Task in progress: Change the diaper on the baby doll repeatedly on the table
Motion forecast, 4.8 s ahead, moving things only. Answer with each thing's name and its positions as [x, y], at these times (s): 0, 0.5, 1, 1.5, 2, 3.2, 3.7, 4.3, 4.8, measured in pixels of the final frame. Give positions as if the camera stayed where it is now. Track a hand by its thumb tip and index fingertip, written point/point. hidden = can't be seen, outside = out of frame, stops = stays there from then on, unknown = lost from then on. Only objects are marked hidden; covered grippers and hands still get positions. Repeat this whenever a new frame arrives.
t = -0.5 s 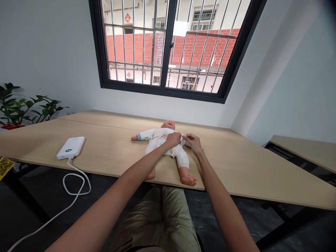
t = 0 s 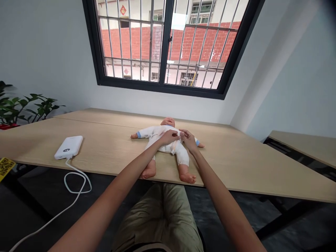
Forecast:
left hand: [181, 137]/[175, 139] [172, 136]/[171, 135] [174, 139]/[173, 135] [172, 139]/[173, 140] [171, 139]/[172, 141] [151, 140]/[152, 140] [149, 135]/[149, 136] [151, 139]/[152, 136] [150, 136]/[150, 131]
right hand: [181, 133]/[179, 131] [179, 135]/[179, 136] [174, 138]/[175, 140] [174, 138]/[176, 141] [177, 134]/[177, 138] [178, 134]/[174, 140] stops

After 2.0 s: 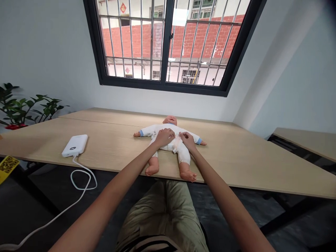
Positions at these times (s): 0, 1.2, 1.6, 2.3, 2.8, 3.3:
left hand: [174, 137]/[175, 139] [153, 139]/[154, 139] [152, 133]/[151, 135] [154, 137]/[154, 134] [153, 134]/[152, 129] [153, 133]/[152, 125]
right hand: [179, 132]/[179, 136] [181, 132]/[177, 138] [180, 132]/[177, 138] [180, 133]/[177, 138] [181, 133]/[177, 138] [153, 136]/[155, 137]

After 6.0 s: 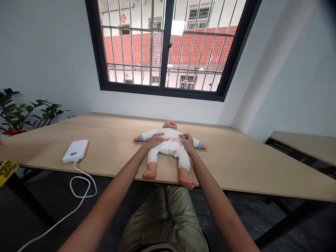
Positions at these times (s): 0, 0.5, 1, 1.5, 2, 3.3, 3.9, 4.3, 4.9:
left hand: [165, 140]/[167, 140] [167, 140]/[165, 132] [167, 139]/[162, 138] [167, 140]/[165, 137] [167, 140]/[166, 137] [173, 138]/[174, 137] [171, 139]/[172, 139] stops

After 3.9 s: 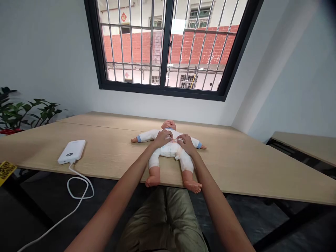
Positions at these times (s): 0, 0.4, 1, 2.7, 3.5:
baby doll in white outfit: [169, 137] [169, 137] [169, 137] [174, 129] [186, 196]
white diaper with pink print: [170, 148] [170, 148] [170, 148] [173, 142] [183, 240]
left hand: [171, 139]/[172, 139] [171, 139]/[171, 139] [171, 139]/[171, 139] [169, 133]/[165, 121] [163, 222]/[164, 192]
right hand: [178, 141]/[176, 140] [179, 141]/[177, 139] [179, 141]/[177, 140] [182, 133]/[184, 122] [207, 193]/[209, 173]

